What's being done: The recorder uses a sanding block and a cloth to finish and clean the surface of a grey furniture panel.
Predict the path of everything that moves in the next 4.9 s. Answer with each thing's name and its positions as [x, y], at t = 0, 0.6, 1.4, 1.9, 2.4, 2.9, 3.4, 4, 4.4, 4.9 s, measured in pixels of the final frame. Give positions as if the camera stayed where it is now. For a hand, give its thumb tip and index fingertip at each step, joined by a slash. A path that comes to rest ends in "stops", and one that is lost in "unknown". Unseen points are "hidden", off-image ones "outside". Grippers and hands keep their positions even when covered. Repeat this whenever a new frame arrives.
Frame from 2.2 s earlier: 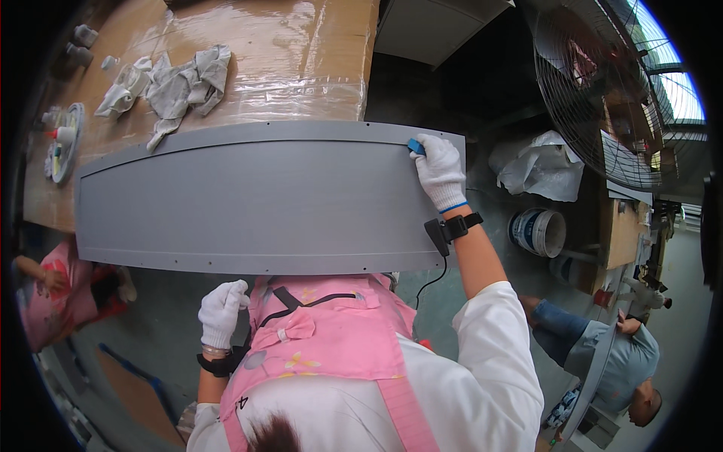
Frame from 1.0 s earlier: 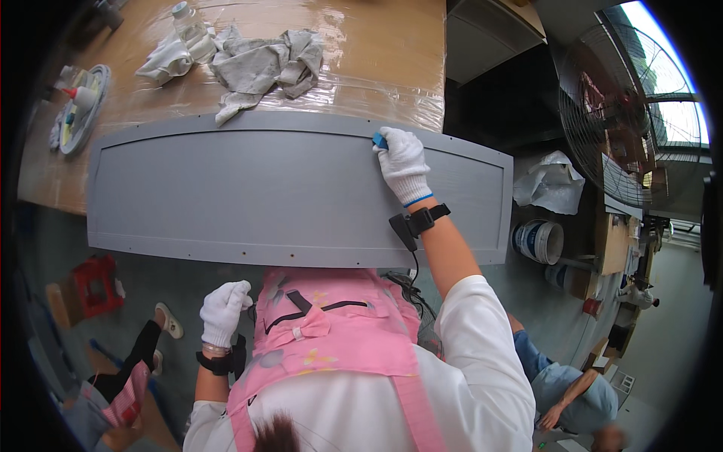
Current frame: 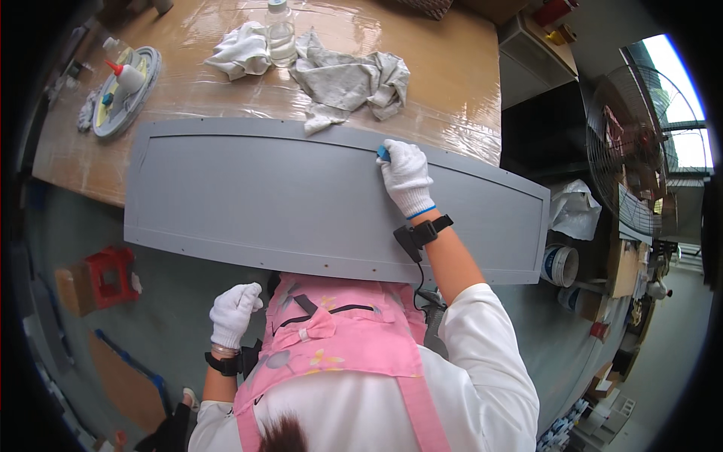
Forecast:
blue sanding block: [384, 154] [322, 144] [255, 136] [206, 136] [181, 137] [167, 138] [199, 138] [234, 117] [146, 78] [146, 76]
left hand: [253, 287]/[256, 292] [195, 270]/[201, 276] [133, 251]/[136, 246] [134, 236]/[138, 231] [139, 236]/[144, 230] [140, 236]/[145, 230] [140, 235]/[145, 231] [138, 232]/[144, 230] [133, 251]/[138, 246] [134, 251]/[140, 249]
right hand: [388, 160]/[390, 151] [329, 151]/[329, 141] [264, 144]/[256, 132] [214, 140]/[206, 133] [188, 143]/[180, 129] [175, 142]/[167, 133] [208, 143]/[202, 133] [239, 124]/[238, 103] [144, 98]/[145, 78] [155, 93]/[159, 69]

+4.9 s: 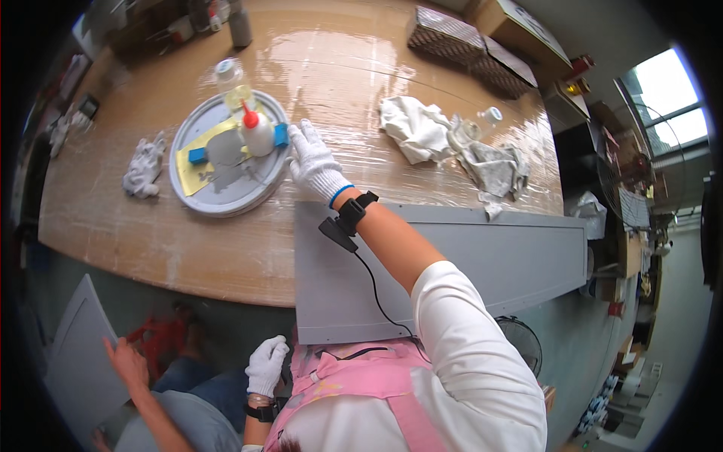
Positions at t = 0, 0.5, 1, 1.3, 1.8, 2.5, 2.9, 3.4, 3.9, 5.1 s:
grey arched furniture panel: [458, 260] [452, 266] [455, 266] [464, 263] [439, 257] [442, 258] [482, 267] [502, 249] [513, 245] [540, 251]
stained grey-white cloth: [491, 166] [485, 167] [513, 198] [534, 315] [372, 315] [302, 314] [433, 303] [517, 287] [546, 276] [583, 287]
left hand: [281, 346]/[281, 340] [290, 330]/[287, 325] [263, 328]/[259, 324] [267, 319]/[261, 314] [280, 312]/[276, 307] [252, 315]/[264, 307] [324, 329]/[310, 307] [434, 323]/[441, 295] [414, 317]/[430, 288] [435, 326]/[448, 291]
right hand: [294, 159]/[295, 127] [503, 153]/[522, 157] [539, 197]/[535, 189] [551, 292]/[553, 275] [389, 336]/[386, 323] [310, 344]/[294, 335] [429, 321]/[438, 298] [517, 297]/[530, 281] [549, 281]/[564, 270] [592, 282]/[597, 282]

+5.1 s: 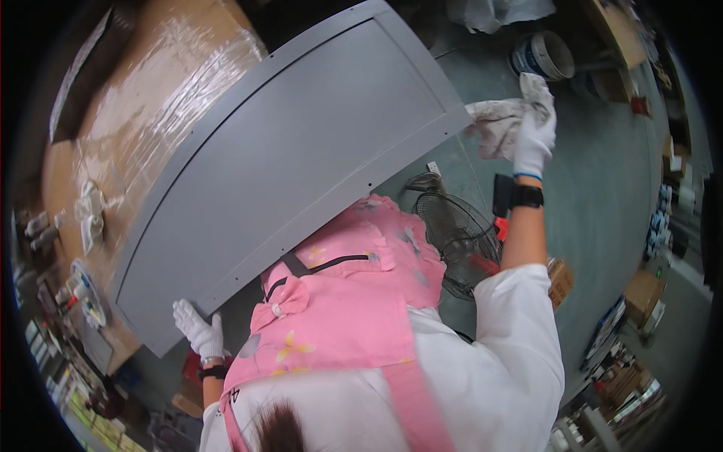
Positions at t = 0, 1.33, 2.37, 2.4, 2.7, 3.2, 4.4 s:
grey arched furniture panel: [282, 147] [253, 189] [239, 200] [240, 200] [255, 185] [265, 182] [266, 184]
stained grey-white cloth: [508, 119] [357, 164] [308, 204] [329, 188] [436, 112] [408, 49] [412, 55]
left hand: [214, 317]/[181, 299] [241, 293]/[208, 276] [240, 293]/[206, 279] [239, 292]/[206, 279] [217, 291]/[188, 287] [218, 296]/[193, 298] [220, 297]/[194, 301]
right hand: [524, 106]/[542, 98] [357, 186]/[372, 155] [300, 229]/[296, 213] [326, 210]/[325, 193] [428, 108]/[442, 84] [396, 16]/[413, 5] [397, 9]/[407, 4]

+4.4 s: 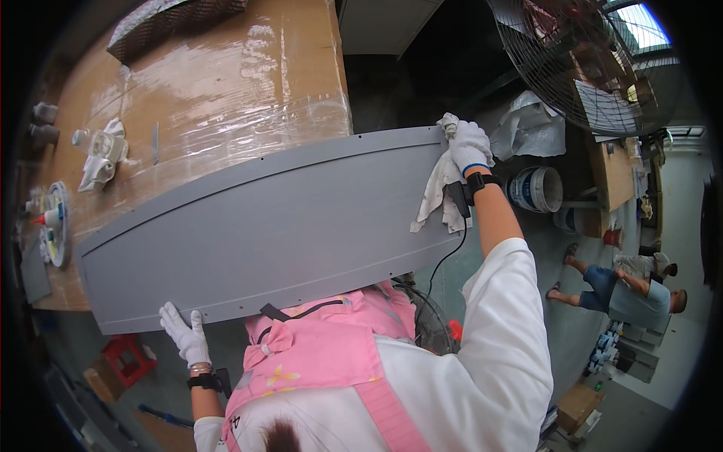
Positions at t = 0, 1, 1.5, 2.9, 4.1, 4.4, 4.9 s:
grey arched furniture panel: [277, 229] [244, 237] [190, 245] [190, 245] [251, 224] [263, 226] [247, 231]
stained grey-white cloth: [444, 175] [338, 192] [358, 171] [150, 282] [218, 123] stops
left hand: [194, 312]/[166, 303] [201, 309]/[170, 302] [166, 327]/[138, 320] [139, 352]/[122, 350] [147, 327]/[139, 308] [129, 338]/[126, 311] [115, 341]/[111, 325]
right hand: [451, 133]/[459, 130] [313, 172]/[322, 130] [322, 153]/[337, 118] [122, 304]/[108, 293] [314, 310]/[313, 314] [340, 303]/[330, 300] [351, 309]/[336, 299]

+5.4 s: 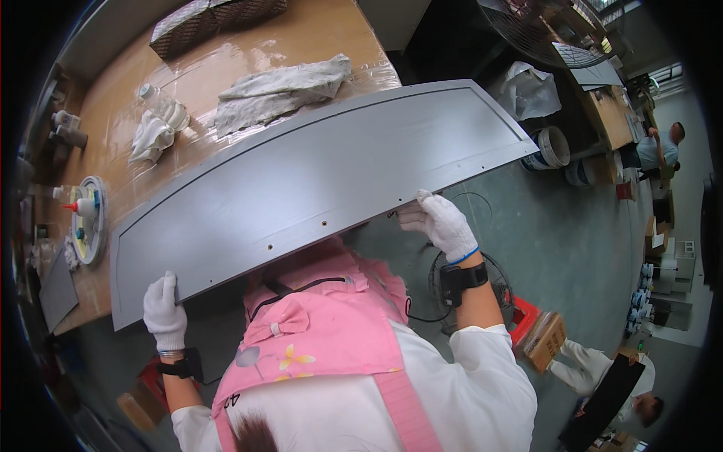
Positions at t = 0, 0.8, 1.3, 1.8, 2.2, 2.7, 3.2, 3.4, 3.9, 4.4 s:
grey arched furniture panel: [307, 179] [309, 193] stops
left hand: [169, 296]/[169, 271] [185, 302]/[184, 267] [188, 301]/[187, 266] [187, 302]/[186, 267] [188, 303]/[187, 268] [188, 303]/[187, 269] [190, 304]/[188, 270] stops
right hand: [423, 193]/[408, 199] [381, 188]/[397, 184] [386, 188]/[401, 184] [387, 183]/[403, 183] [387, 184]/[400, 180] [385, 186]/[397, 185] [381, 190]/[395, 187] [385, 188]/[400, 186] [384, 191]/[396, 188] [383, 193]/[393, 189]

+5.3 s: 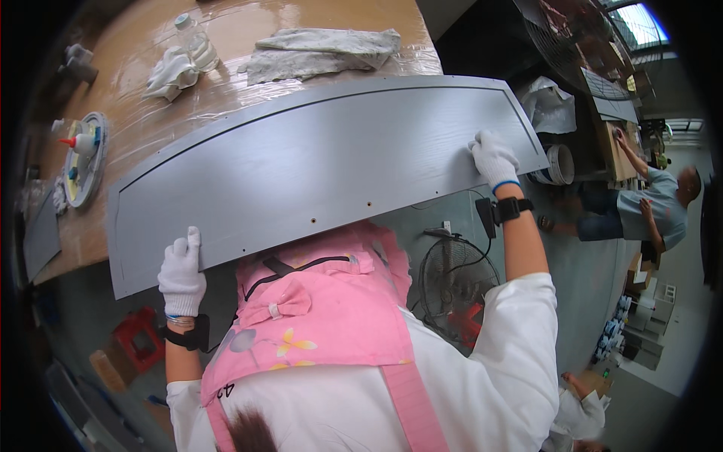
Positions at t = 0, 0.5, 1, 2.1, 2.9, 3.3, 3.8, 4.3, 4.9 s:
grey arched furniture panel: [325, 158] [304, 168] [330, 145] [345, 385] [325, 424] [330, 451] outside outside outside
left hand: [189, 267]/[193, 224] [184, 267]/[188, 233] [189, 319]/[174, 301] [376, 447]/outside outside outside outside outside outside
right hand: [472, 144]/[478, 145] [401, 234]/[400, 234] [392, 132]/[364, 133] [293, 287]/[287, 282] [203, 356]/[198, 350] [189, 401]/[185, 394] outside outside outside

